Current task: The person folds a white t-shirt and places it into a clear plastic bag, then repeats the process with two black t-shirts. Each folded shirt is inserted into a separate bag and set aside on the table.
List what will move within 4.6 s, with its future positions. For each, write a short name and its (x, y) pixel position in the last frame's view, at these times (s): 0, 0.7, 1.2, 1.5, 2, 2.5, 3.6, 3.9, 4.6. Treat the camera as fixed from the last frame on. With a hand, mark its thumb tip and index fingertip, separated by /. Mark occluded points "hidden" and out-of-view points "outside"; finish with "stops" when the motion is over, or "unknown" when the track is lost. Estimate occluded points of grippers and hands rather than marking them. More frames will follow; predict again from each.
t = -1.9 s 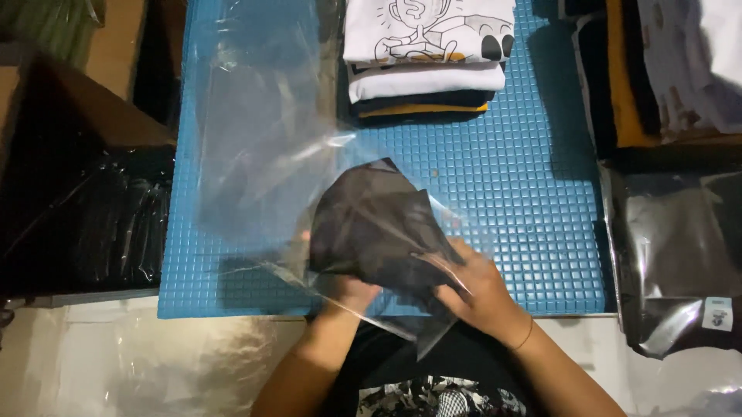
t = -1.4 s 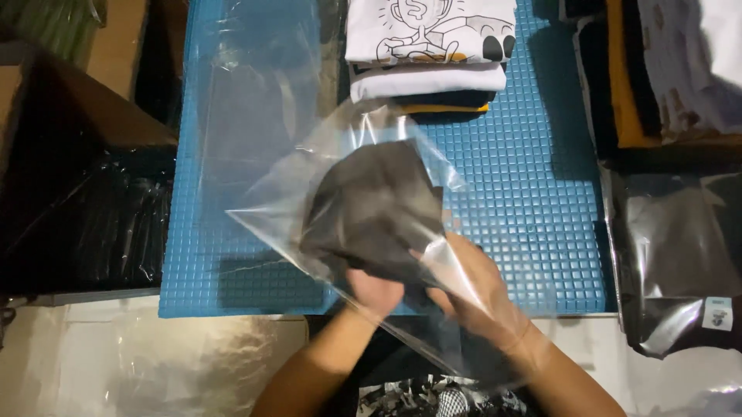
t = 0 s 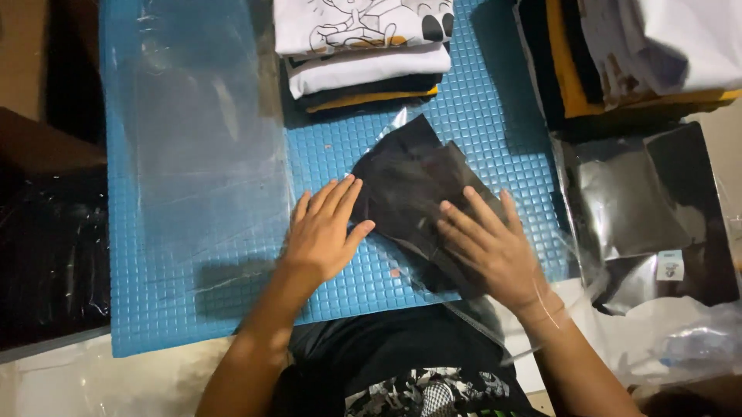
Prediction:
folded black t-shirt: (427, 206) (425, 192) (423, 190) (420, 188) (420, 194) (424, 197) (420, 198) (425, 198) (392, 203)
clear plastic bag: (452, 226) (441, 219) (439, 214) (436, 212) (435, 215) (438, 218) (434, 216) (439, 221) (403, 229)
left hand: (372, 224)/(360, 183) (350, 194)/(349, 155) (356, 195)/(360, 156) (358, 196)/(361, 159) (357, 196)/(360, 159) (362, 198)/(373, 167) (354, 189)/(351, 155) (347, 191)/(352, 168) (373, 252)/(369, 228)
right hand: (453, 249)/(439, 221) (446, 273)/(444, 226) (441, 278)/(426, 238) (422, 278)/(414, 233) (444, 283)/(427, 245) (433, 298)/(390, 265) (406, 268)/(421, 189) (419, 259)/(419, 214) (473, 229)/(498, 229)

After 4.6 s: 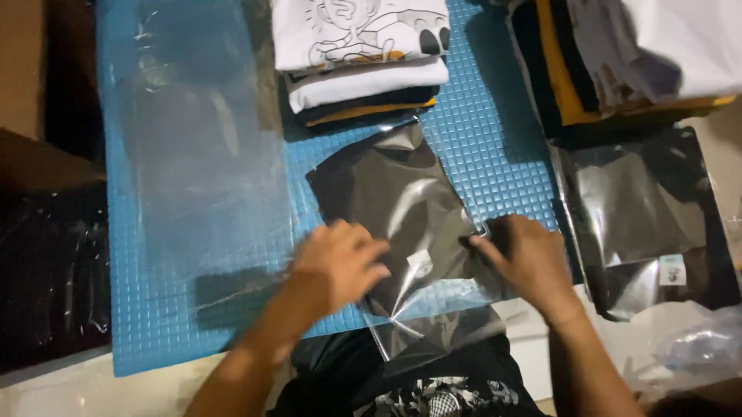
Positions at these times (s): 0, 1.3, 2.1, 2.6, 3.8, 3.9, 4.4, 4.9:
folded black t-shirt: (397, 214) (395, 195) (391, 217) (401, 236) (372, 229) (372, 232) (375, 236) (366, 225)
clear plastic bag: (408, 241) (405, 229) (410, 232) (413, 240) (387, 234) (387, 237) (388, 243) (379, 233)
left hand: (379, 265)/(374, 240) (393, 274)/(392, 238) (404, 248)/(390, 205) (377, 258)/(366, 213) (350, 200)/(333, 155) (348, 198)/(327, 153) (346, 203)/(330, 160) (346, 206)/(329, 154)
right hand: (478, 240)/(503, 239) (420, 269)/(430, 212) (498, 292)/(475, 276) (440, 294)/(438, 235) (352, 270)/(348, 199) (354, 279)/(344, 206) (343, 260)/(351, 198) (326, 250)/(329, 178)

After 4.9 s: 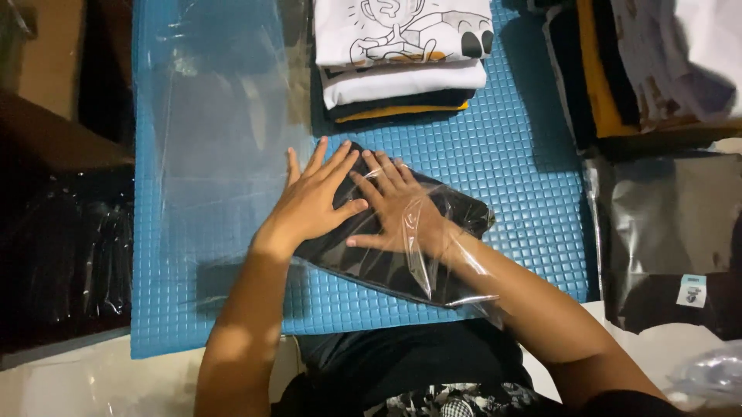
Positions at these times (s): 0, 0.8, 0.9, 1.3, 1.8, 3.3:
folded black t-shirt: (388, 226) (396, 221) (396, 218) (422, 230) (428, 234) (391, 234)
clear plastic bag: (401, 234) (421, 235) (422, 232) (445, 247) (449, 252) (414, 255)
left hand: (370, 206)/(355, 153) (375, 209)/(375, 160) (371, 203)/(371, 160) (397, 245)/(402, 185) (387, 236)/(375, 171) (394, 276)/(384, 220)
right hand: (347, 248)/(354, 176) (402, 287)/(392, 220) (399, 278)/(392, 214) (440, 305)/(428, 249) (476, 319)/(474, 303) (544, 311)/(544, 322)

